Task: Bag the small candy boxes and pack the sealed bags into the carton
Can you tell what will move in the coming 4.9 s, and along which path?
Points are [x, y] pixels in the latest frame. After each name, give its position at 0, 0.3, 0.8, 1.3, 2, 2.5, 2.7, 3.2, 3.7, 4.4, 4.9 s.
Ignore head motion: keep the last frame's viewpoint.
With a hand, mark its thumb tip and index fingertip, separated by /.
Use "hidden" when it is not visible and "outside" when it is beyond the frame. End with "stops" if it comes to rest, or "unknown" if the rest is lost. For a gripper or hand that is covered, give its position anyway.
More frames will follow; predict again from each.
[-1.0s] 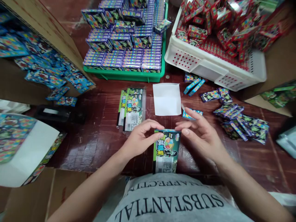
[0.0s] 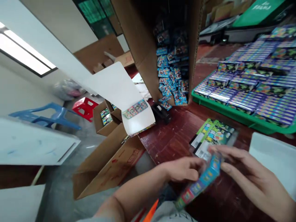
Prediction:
green printed candy bag: [200, 182] [139, 108] hidden hidden hidden hidden hidden hidden hidden hidden hidden
green printed candy bag: [214, 142] [214, 142] [207, 147] [203, 159] [228, 176] [258, 203] [273, 220] [260, 210] [254, 200] stops
small purple candy box: hidden hidden hidden hidden hidden hidden hidden hidden hidden [264, 80] outside
left hand: [200, 179]/[207, 173] [136, 110]/[135, 104] [165, 117]/[162, 111] [207, 156]/[203, 146] [227, 171]/[229, 167] [261, 200]/[261, 193] outside/[281, 209] [273, 202]/[266, 195] [235, 103]/[241, 99] [295, 91]/[290, 77] outside
right hand: [226, 167]/[220, 151] [218, 156]/[217, 140] [209, 167]/[204, 156] [208, 185]/[202, 173] [253, 174]/[257, 162] outside outside [278, 200]/[273, 199] outside outside outside

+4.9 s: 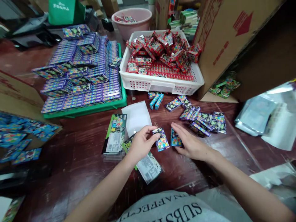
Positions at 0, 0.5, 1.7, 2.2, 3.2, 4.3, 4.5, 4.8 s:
small blue candy box: [176, 137] [188, 143] [185, 144] [159, 137] stops
small purple candy box: [161, 139] [163, 138] [163, 145] [164, 145] [164, 138] stops
small red candy box: hidden hidden hidden hidden hidden [191, 147] [193, 145] [200, 149]
small green candy box: hidden hidden hidden hidden [237, 103] [203, 150] [210, 151] [213, 156]
left hand: [160, 135]/[158, 130] [175, 158]/[175, 147] [177, 155]/[177, 131] [159, 157]/[161, 118] [178, 50]/[177, 48] [191, 161]/[196, 135] [203, 156]/[191, 135] [217, 152]/[193, 147]
right hand: [178, 145]/[172, 125] [189, 151]/[188, 130] [188, 156]/[191, 131] [172, 151]/[174, 119] [251, 100]/[246, 96] [201, 159]/[203, 135] [206, 159]/[214, 137] [209, 165]/[219, 145]

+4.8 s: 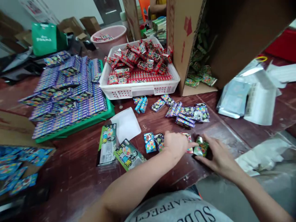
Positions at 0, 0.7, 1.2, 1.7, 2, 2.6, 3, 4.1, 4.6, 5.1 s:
green printed candy bag: [132, 160] [124, 171] [121, 180] [123, 175] [124, 173] [125, 174] [127, 172] [130, 169] [130, 167] [130, 165]
small blue candy box: [149, 142] [147, 144] [149, 157] [147, 163] hidden hidden hidden hidden hidden hidden
small purple candy box: [160, 142] [160, 146] [165, 150] [163, 157] [161, 158] [160, 160] [158, 160] hidden hidden hidden
small red candy box: [188, 142] hidden hidden [163, 158] [160, 158] [159, 159] [156, 158] [151, 157] [148, 154] hidden
small green candy box: [201, 147] [175, 139] [174, 145] hidden hidden hidden [165, 156] [162, 151] [152, 150] [149, 149]
left hand: [201, 143]/[182, 143] [138, 186]/[149, 166] [143, 183]/[133, 160] [145, 182]/[137, 157] [146, 180]/[138, 156] [147, 176]/[138, 154] [147, 177]/[140, 153] [150, 172]/[142, 150] [151, 170]/[139, 148] [151, 167]/[139, 145]
right hand: [200, 157]/[204, 135] [154, 162]/[146, 138] [154, 166]/[145, 150] [163, 176]/[148, 149] [159, 167]/[148, 151] [157, 169]/[149, 155] [166, 176]/[150, 144] [168, 168]/[155, 139] [162, 158]/[147, 141] [158, 159]/[144, 141]

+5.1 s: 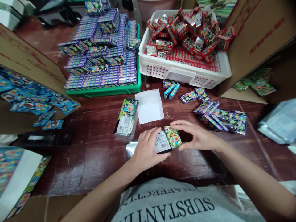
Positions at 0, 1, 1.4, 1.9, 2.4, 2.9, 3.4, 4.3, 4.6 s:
green printed candy bag: [149, 145] [155, 153] [149, 154] [147, 155] [147, 153] [148, 149] [148, 149] [148, 149] [148, 156]
white sticker sheet: [149, 106] [149, 106] [149, 106] [149, 106] [149, 106] [150, 112] [155, 110] [170, 91] [170, 91]
small green candy box: [173, 137] [156, 127] hidden hidden hidden hidden hidden hidden hidden
left hand: [166, 153]/[161, 130] [151, 135]/[149, 125] [141, 134]/[145, 133] [143, 133]/[144, 133] [145, 135]/[145, 134] [131, 116]/[132, 113] [151, 94]/[148, 92] [143, 117]/[139, 110] [145, 133]/[147, 135]
right hand: [180, 150]/[170, 128] [164, 129]/[160, 128] [159, 133]/[160, 130] [155, 134]/[155, 133] [156, 128]/[156, 136] [154, 92]/[152, 94] [169, 100]/[172, 82] [173, 107]/[175, 86] [158, 129]/[156, 111]

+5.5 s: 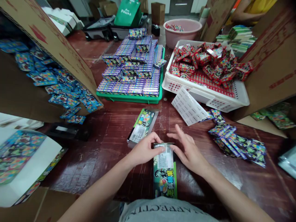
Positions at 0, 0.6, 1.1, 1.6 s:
green printed candy bag: [165, 171] [178, 164] [175, 174] [175, 173]
left hand: [164, 148]/[160, 144] [164, 162]/[161, 153] [168, 156]/[170, 148] [169, 147]/[169, 140]
right hand: [174, 147]/[178, 126] [187, 145]/[198, 126] [182, 154]/[193, 135] [185, 152]/[200, 134]

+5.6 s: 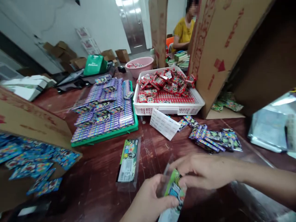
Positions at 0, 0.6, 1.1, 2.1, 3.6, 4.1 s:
green printed candy bag: [173, 196] [170, 180] [162, 185] stops
white sticker sheet: [165, 124] [165, 124] [156, 129] [148, 132] stops
small blue candy box: hidden hidden [167, 122] [167, 122] [186, 182] [179, 178]
small blue candy box: hidden hidden [163, 122] [166, 122] [181, 146] [181, 146]
left hand: [180, 201]/[176, 184] [159, 168]/[159, 164] [141, 165]/[134, 155] [167, 130]/[162, 120] [192, 192]/[194, 180] unknown
right hand: [184, 179]/[184, 172] [173, 164]/[170, 164] [170, 146]/[163, 133] [187, 147]/[184, 121] unknown

